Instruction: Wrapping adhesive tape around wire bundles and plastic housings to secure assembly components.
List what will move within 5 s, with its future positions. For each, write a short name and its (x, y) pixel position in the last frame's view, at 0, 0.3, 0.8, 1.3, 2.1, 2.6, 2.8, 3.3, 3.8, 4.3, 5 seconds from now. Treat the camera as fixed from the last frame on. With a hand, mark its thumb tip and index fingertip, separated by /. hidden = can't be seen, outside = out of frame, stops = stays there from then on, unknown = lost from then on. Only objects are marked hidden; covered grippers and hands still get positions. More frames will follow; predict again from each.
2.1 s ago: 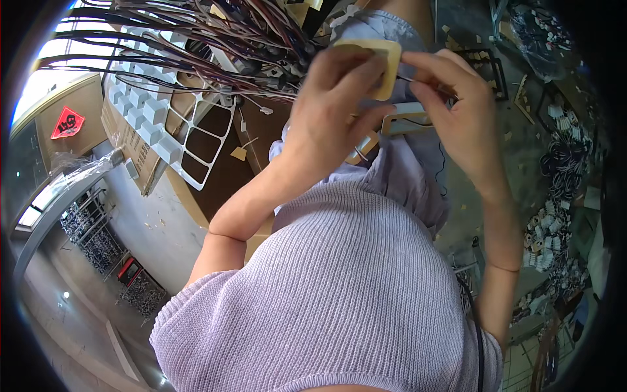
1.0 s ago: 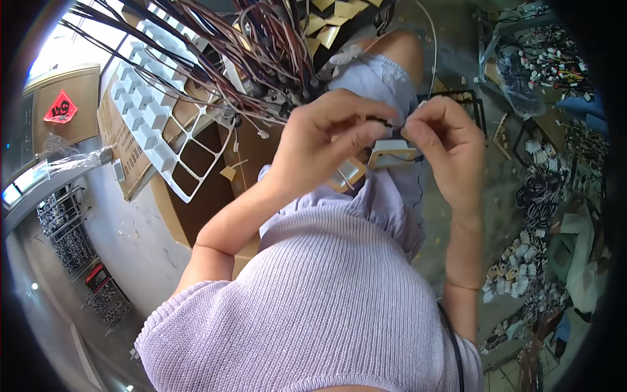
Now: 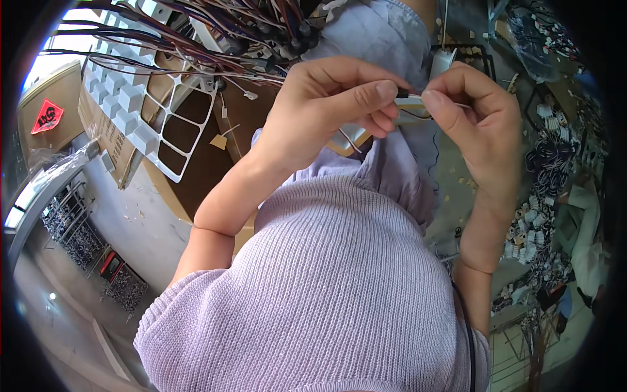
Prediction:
white plastic housing with yellow rim: (441, 65) (440, 62) (434, 68) (432, 68) (425, 76) (421, 76) (417, 77) (467, 86) (464, 65) (427, 65) (442, 24)
wire harness with black terminals: (415, 97) (410, 103) (393, 116) (395, 114) (400, 131) (403, 130) (401, 128) (415, 112) (408, 103) (394, 31) (395, 8)
left hand: (387, 85)/(401, 84) (369, 56)/(414, 77) (306, 38)/(437, 96) (301, 37)/(432, 90) (326, 47)/(443, 109) (314, 42)/(452, 106) (322, 56)/(453, 113) (357, 98)/(418, 106) (353, 152)/(413, 97) (377, 36)/(377, 27) outside
right hand: (428, 99)/(432, 98) (424, 108)/(428, 107) (409, 115)/(419, 114) (411, 114)/(421, 114) (422, 134)/(434, 130) (422, 133)/(432, 130) (420, 128)/(429, 128) (458, 118)/(460, 111) (430, 105)/(439, 98) outside outside

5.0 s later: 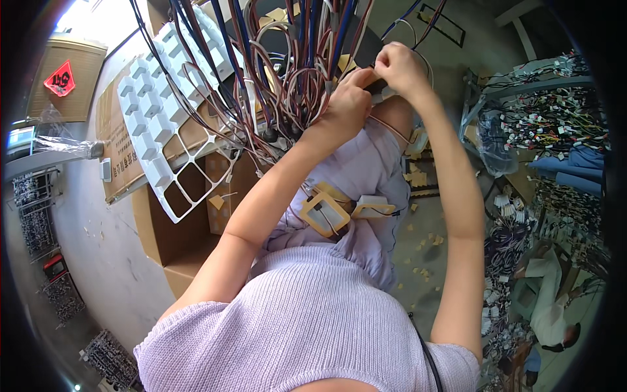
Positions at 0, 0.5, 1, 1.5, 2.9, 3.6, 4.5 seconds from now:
white plastic housing with yellow rim: (418, 143) (418, 141) (420, 140) (409, 167) hidden hidden (351, 203)
wire harness with black terminals: (388, 127) (388, 128) (391, 128) (405, 153) (389, 165) (360, 161) (283, 217)
black foam tape piece: (377, 84) (379, 82) (418, 66) (439, 165) (401, 172) (378, 164) (255, 213)
left hand: (365, 112)/(369, 111) (367, 110)/(369, 110) (362, 107)/(367, 108) (391, 152)/(387, 150) (388, 172)/(387, 169) (365, 173)/(372, 153) (363, 212)/(375, 191)
right hand: (379, 62)/(382, 61) (379, 63)/(382, 64) (429, 64)/(416, 57) (435, 172)/(439, 167) (413, 170)/(426, 163) (381, 174)/(383, 154) (379, 176)/(382, 151)

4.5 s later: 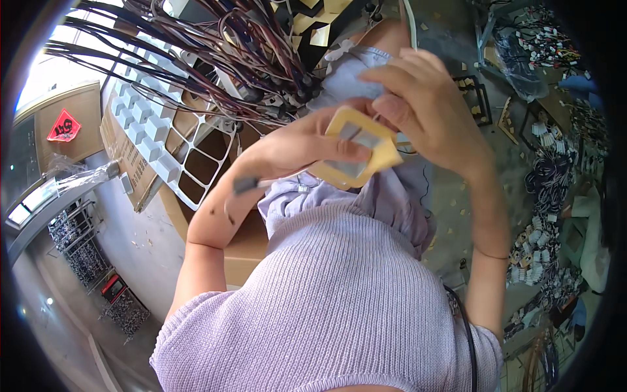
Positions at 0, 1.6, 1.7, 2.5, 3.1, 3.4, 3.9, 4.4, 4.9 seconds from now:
white plastic housing with yellow rim: (353, 147) (336, 243) (339, 245) (343, 114) (342, 138) (288, 162) (281, 157) (223, 61) (223, 61)
wire harness with black terminals: (274, 180) (369, 234) (366, 232) (338, 145) (354, 176) (357, 152) (196, 154) (203, 146) (203, 146)
black foam tape piece: (245, 184) (357, 228) (359, 228) hidden hidden hidden hidden hidden hidden
wire harness with black terminals: hidden hidden hidden hidden hidden (372, 3) outside (422, 66) (343, 125)
left hand: (366, 156)/(381, 128) (349, 249)/(361, 233) (352, 249)/(363, 232) (335, 96)/(352, 95) (338, 144)/(351, 114) (287, 187)/(299, 131) (70, 208)/(79, 182) (402, 108)/(398, 71) (294, 158)/(286, 158)
right hand: (375, 108)/(371, 78) (396, 224)/(399, 225) (388, 213)/(392, 215) (323, 183)/(319, 178) (354, 180)/(333, 151) (416, 117)/(397, 116) outside outside (397, 91)/(410, 42)

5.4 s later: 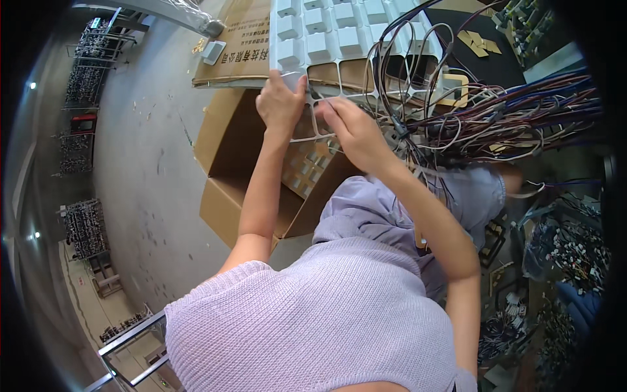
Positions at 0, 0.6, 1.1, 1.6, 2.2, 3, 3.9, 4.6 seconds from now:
white plastic housing with yellow rim: (292, 82) (291, 86) (296, 84) (298, 81) (288, 81) (222, 87) (472, 189) (471, 196)
wire harness with black terminals: (319, 99) (314, 83) (317, 80) (321, 75) (329, 78) (313, 86) (489, 201) (482, 204)
left hand: (303, 78)/(275, 76) (291, 73)/(285, 74) (294, 71)/(288, 73) (297, 68)/(295, 72) (289, 65)/(296, 71) (209, 88)/(225, 72) (467, 213)/(475, 163) (460, 216)/(479, 181)
right hand: (329, 114)/(323, 118) (315, 95)/(317, 99) (316, 91)/(317, 93) (311, 92)/(306, 88) (315, 92)/(317, 92) (320, 93)/(322, 92) (494, 209)/(500, 201) (489, 216)/(494, 201)

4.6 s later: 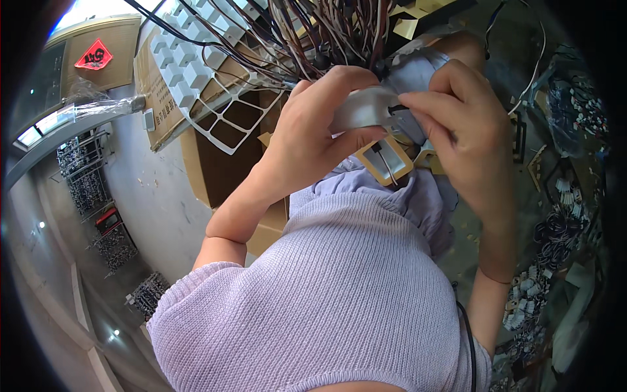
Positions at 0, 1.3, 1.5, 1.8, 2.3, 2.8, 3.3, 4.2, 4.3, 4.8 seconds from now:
white plastic housing with yellow rim: (364, 111) (396, 128) (422, 136) (485, 134) (490, 126) (495, 118) (482, 120) (518, 136) (515, 135) (505, 127)
wire harness with black terminals: (404, 108) (417, 126) (498, 97) (448, 132) (448, 125) (441, 144) (437, 152) (449, 138) (449, 139) (450, 149)
left hand: (383, 139)/(376, 85) (394, 130)/(396, 114) (401, 132)/(409, 123) (421, 125)/(424, 111) (432, 117)/(433, 113) (413, 75)/(462, 130) (390, 74)/(477, 146) (410, 118)/(456, 136) (407, 118)/(457, 137) (410, 183)/(466, 132)
right hand: (427, 116)/(412, 95) (418, 141)/(429, 126) (405, 153)/(425, 87) (469, 129)/(487, 98) (459, 131)/(460, 130) (453, 145)/(459, 144) (449, 153)/(456, 151) (487, 154)/(491, 147) (488, 154)/(491, 150) (479, 149)/(482, 146)

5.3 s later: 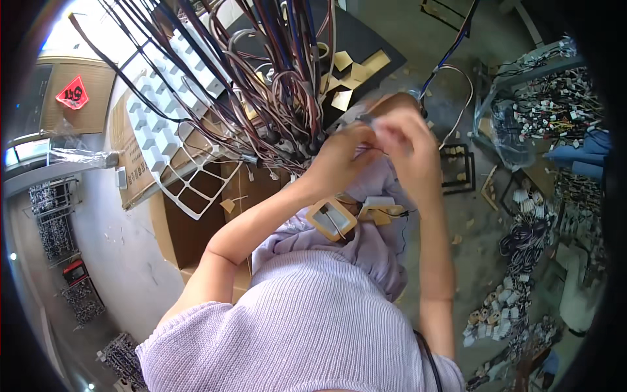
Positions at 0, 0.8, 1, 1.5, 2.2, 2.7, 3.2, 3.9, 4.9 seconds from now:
white plastic housing with yellow rim: (428, 165) (418, 160) hidden hidden hidden hidden hidden (400, 189) (401, 204)
wire harness with black terminals: (372, 147) (385, 137) (383, 135) (385, 135) (446, 111) (392, 153) (449, 120) (378, 155) (285, 274)
black foam tape piece: hidden hidden hidden hidden (351, 89) (398, 170) (393, 168) (389, 157) (314, 260)
left hand: (377, 159)/(380, 148) (362, 134)/(361, 127) (362, 133)/(362, 125) (363, 131)/(362, 124) (362, 127)/(362, 119) (381, 150)/(376, 148) (382, 161)/(382, 155) (378, 164)/(380, 144) (373, 174)/(399, 172)
right hand: (380, 131)/(379, 127) (359, 51)/(358, 48) (349, 56)/(352, 56) (350, 61)/(350, 61) (363, 84)/(361, 70) (405, 168)/(409, 131) (398, 167)/(396, 134) (396, 161)/(410, 154) (337, 256)/(333, 239)

